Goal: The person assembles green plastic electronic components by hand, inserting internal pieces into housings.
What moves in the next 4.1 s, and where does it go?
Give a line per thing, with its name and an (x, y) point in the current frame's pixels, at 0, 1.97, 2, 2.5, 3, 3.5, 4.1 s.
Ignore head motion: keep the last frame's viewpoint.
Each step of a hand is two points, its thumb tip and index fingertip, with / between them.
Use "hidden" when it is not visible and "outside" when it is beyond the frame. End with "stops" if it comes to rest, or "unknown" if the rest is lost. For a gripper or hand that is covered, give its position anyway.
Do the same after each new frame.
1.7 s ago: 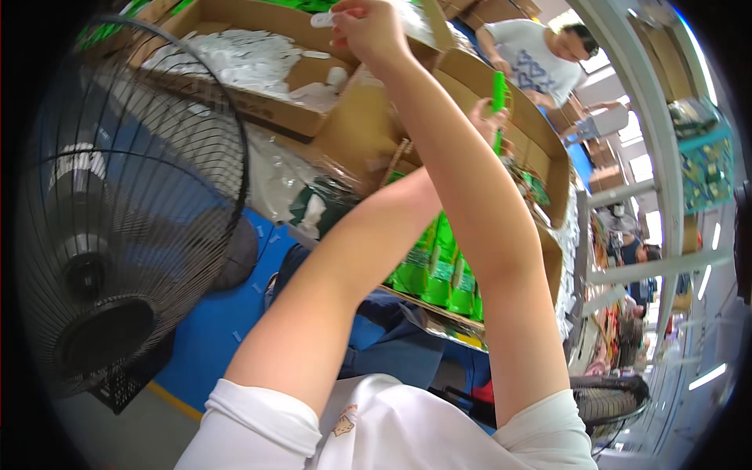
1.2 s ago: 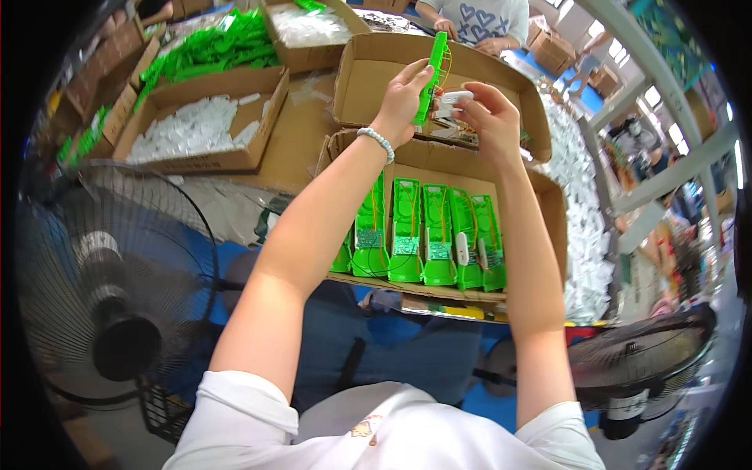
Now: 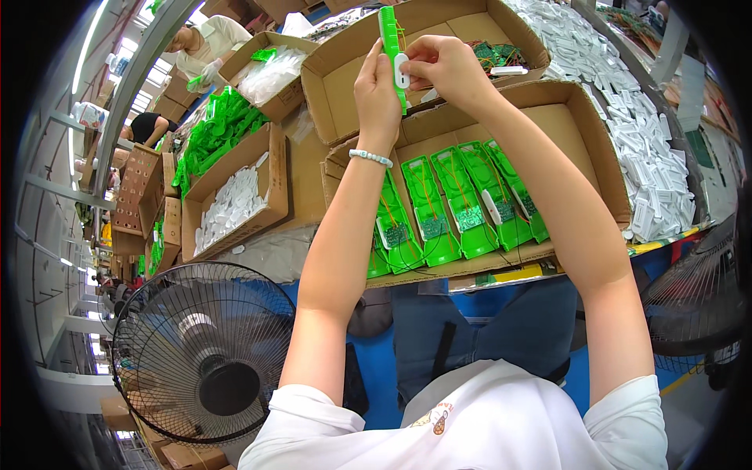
green plastic housing: (392, 56) (382, 54) (382, 56) (446, 78) (551, 153) (550, 174) (550, 174)
white oval plastic piece: (402, 70) (369, 68) (370, 70) hidden hidden hidden hidden
left hand: (384, 55)/(387, 40) (360, 55)/(389, 43) (360, 56)/(389, 44) (389, 52)/(392, 34) (426, 61)/(437, 55) (480, 93)/(479, 92) (476, 76)/(479, 56)
right hand: (404, 64)/(406, 57) (379, 92)/(395, 32) (379, 95)/(395, 33) (422, 61)/(430, 22) (557, 178)/(575, 142) (552, 171)/(556, 121) (281, 104)/(274, 97)

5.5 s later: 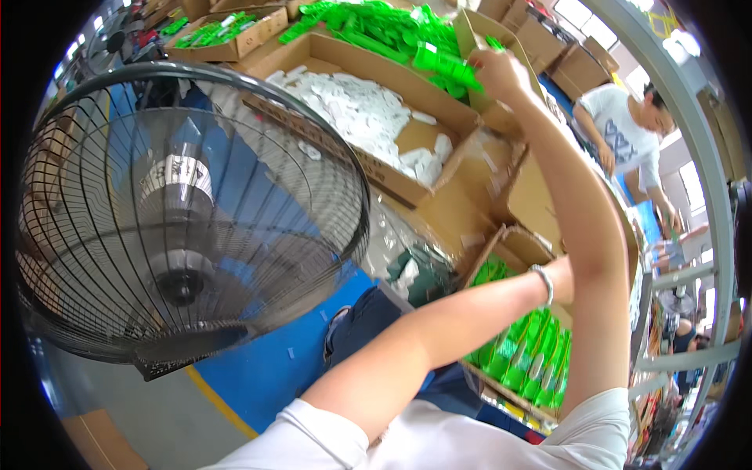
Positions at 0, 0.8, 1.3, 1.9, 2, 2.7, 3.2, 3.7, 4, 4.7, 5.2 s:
green plastic housing: (449, 67) (599, 261) (602, 229) (596, 220) (596, 222) (605, 225) (603, 212) (598, 216) (608, 228) (611, 234) (612, 238)
small circuit board with wires: hidden hidden (598, 262) (623, 254) (625, 255) (598, 251) (595, 247) (602, 248) (592, 245) stops
left hand: (601, 293)/(609, 286) (607, 250)/(605, 256) (602, 215)/(605, 228) (600, 210)/(602, 220) (601, 213)/(602, 223) (599, 253)/(605, 233) (597, 245)/(602, 223) (594, 204)/(602, 219) (605, 218)/(611, 216) (596, 236)/(611, 219) (597, 241)/(613, 224)
right hand: (487, 67)/(480, 56) (622, 256)/(625, 246) (598, 264)/(603, 265) (624, 259)/(626, 251) (627, 260)/(629, 250) (605, 257)/(608, 244) (602, 253)/(599, 247) (613, 258)/(607, 251) (605, 252)/(601, 246) stops

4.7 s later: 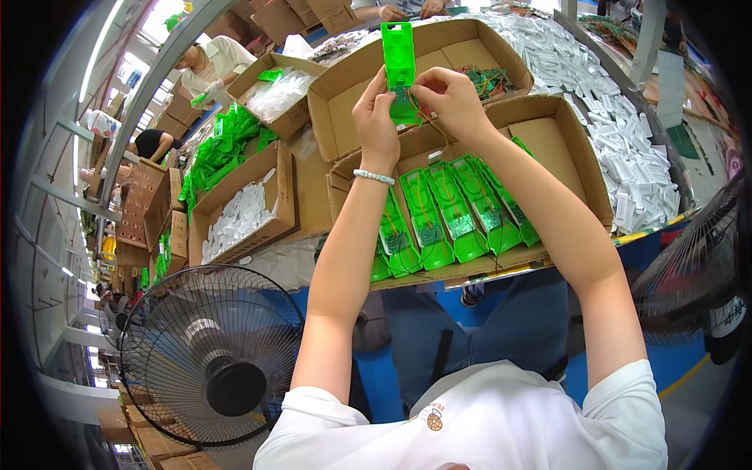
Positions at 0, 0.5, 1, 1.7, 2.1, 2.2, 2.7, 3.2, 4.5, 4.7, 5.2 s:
green plastic housing: (401, 72) (402, 72) (397, 72) (374, 72) (342, 77) (346, 77) (428, 92) (437, 98) (437, 93) (420, 88) (428, 86)
small circuit board with wires: (401, 99) (403, 100) (398, 100) (385, 89) (357, 84) (362, 84) (423, 115) (432, 120) (430, 115) (417, 111) (426, 112)
left hand: (388, 92)/(387, 66) (393, 93)/(390, 66) (387, 91)/(386, 68) (368, 88)/(370, 66) (336, 84)/(338, 66) (339, 83)/(333, 65) (412, 84)/(428, 73) (424, 92)/(438, 78) (419, 87)/(443, 75) (407, 82)/(421, 71) (416, 87)/(417, 73)
right hand: (413, 88)/(415, 88) (415, 88)/(421, 81) (410, 91)/(403, 77) (419, 90)/(413, 76) (406, 137)/(406, 126) (409, 118)/(411, 108) (454, 48)/(455, 36) (466, 44)/(465, 34) (450, 57)/(447, 51) (434, 69)/(426, 52) (428, 65)/(425, 52)

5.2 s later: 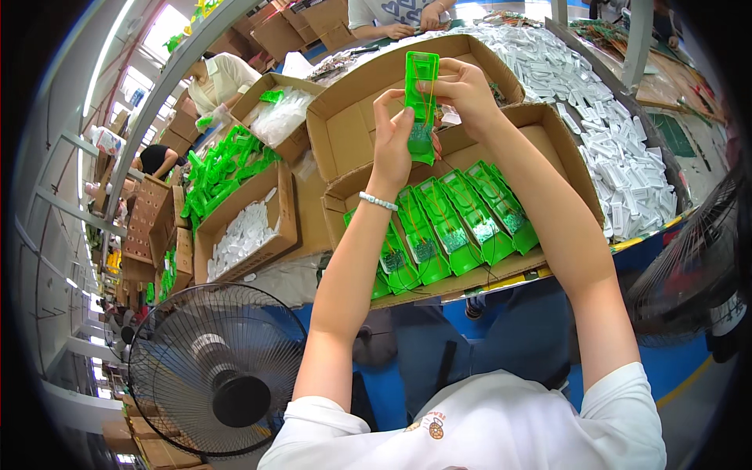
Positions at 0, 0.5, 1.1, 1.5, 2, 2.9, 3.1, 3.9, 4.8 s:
green plastic housing: (421, 106) (380, 99) (395, 79) (403, 82) (394, 90) (384, 104) stops
small circuit board with wires: (419, 132) (392, 111) hidden hidden hidden hidden hidden hidden hidden
white oval plastic piece: hidden hidden hidden (266, 227) (255, 188) (403, 104) (399, 108) (403, 110) (407, 111)
left hand: (408, 107)/(410, 93) (363, 99)/(367, 80) (394, 89)/(401, 81) (398, 82)/(400, 73) (389, 87)/(389, 82) (376, 99)/(380, 86) stops
right hand: (419, 85)/(416, 71) (415, 91)/(410, 78) (281, 186)/(276, 183) (267, 223)/(266, 220) (261, 195)/(262, 187) (407, 101)/(400, 89) (404, 104)/(398, 98) (409, 107)/(401, 100) (413, 106)/(404, 96)

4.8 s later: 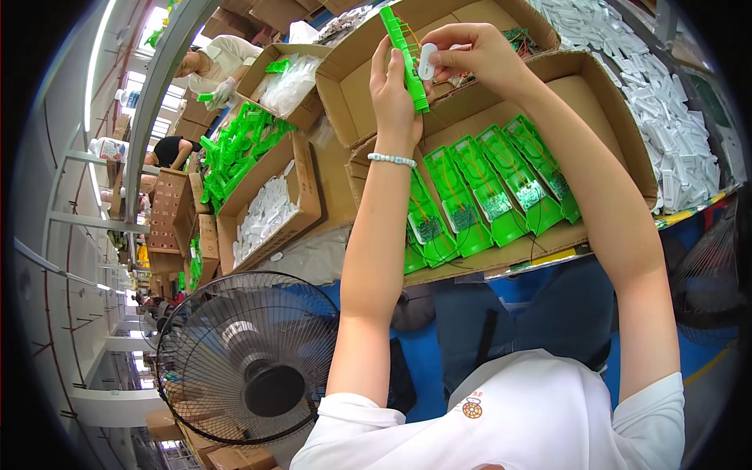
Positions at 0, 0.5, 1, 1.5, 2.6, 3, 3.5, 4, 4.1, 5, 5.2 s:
green plastic housing: (404, 59) (411, 55) (416, 54) (411, 55) (405, 52) (403, 57) (404, 59) (377, 58) (379, 60) (380, 50) (381, 49)
small circuit board with wires: hidden hidden hidden hidden hidden (416, 81) (412, 80) (391, 81) (395, 84) (413, 67) (413, 65)
white oval plastic piece: (427, 61) (428, 64) (427, 65) (425, 63) (417, 65) (402, 72) (398, 67) (373, 81) (374, 80) (393, 65) (396, 63)
left hand: (394, 52)/(395, 37) (408, 49)/(397, 34) (410, 50)/(402, 33) (402, 52)/(393, 33) (400, 53)/(398, 37) (382, 54)/(404, 39) (375, 53)/(409, 45) (356, 61)/(390, 47) (358, 62)/(393, 49) (385, 58)/(383, 39) (387, 56)/(386, 37)
right hand: (433, 55)/(421, 45) (430, 58)/(421, 46) (430, 58)/(432, 56) (424, 58)/(426, 59) (416, 59)/(417, 60) (406, 81)/(416, 24) (402, 88)/(403, 24) (393, 99)/(400, 48) (392, 99)/(399, 49) (403, 77)/(412, 50) (403, 78)/(413, 49)

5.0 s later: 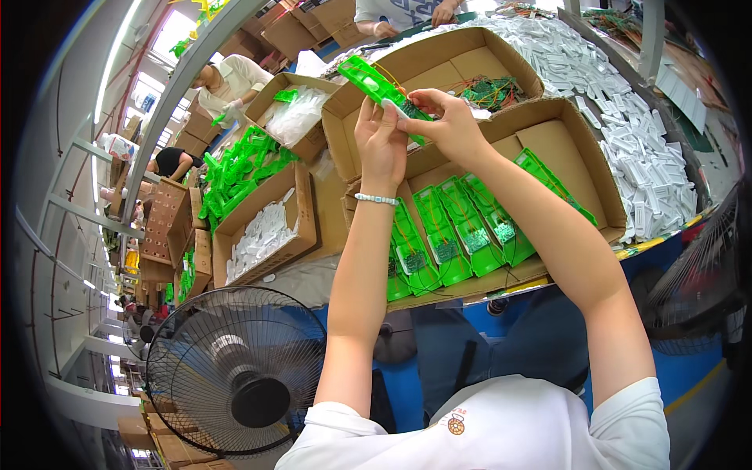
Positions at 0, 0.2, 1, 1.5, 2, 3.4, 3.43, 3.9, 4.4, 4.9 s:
green plastic housing: (383, 95) (384, 94) (398, 103) (402, 101) (407, 101) (416, 110) (416, 111) (405, 100) (394, 110) (393, 116)
small circuit board with wires: (411, 113) (411, 110) (399, 120) (403, 120) (408, 119) (407, 128) (407, 128) (407, 114) (403, 126) (401, 129)
white oval plastic piece: (394, 109) (396, 108) (381, 115) (387, 116) (393, 115) (395, 124) (395, 124) (392, 125) (389, 126) hidden
left hand: (387, 103)/(387, 84) (389, 102)/(389, 83) (376, 104)/(398, 96) (383, 103)/(403, 92) (386, 102)/(406, 89) (390, 107)/(414, 98) (389, 107)/(414, 97) (383, 102)/(395, 81) (371, 100)/(396, 86) (367, 102)/(399, 91)
right hand: (401, 122)/(411, 96) (402, 122)/(412, 95) (404, 125)/(410, 98) (403, 123)/(414, 98) (405, 124)/(411, 109) (417, 138)/(407, 115) (417, 138)/(406, 116) (416, 119)/(406, 94) (408, 136)/(391, 87) (404, 139)/(399, 114)

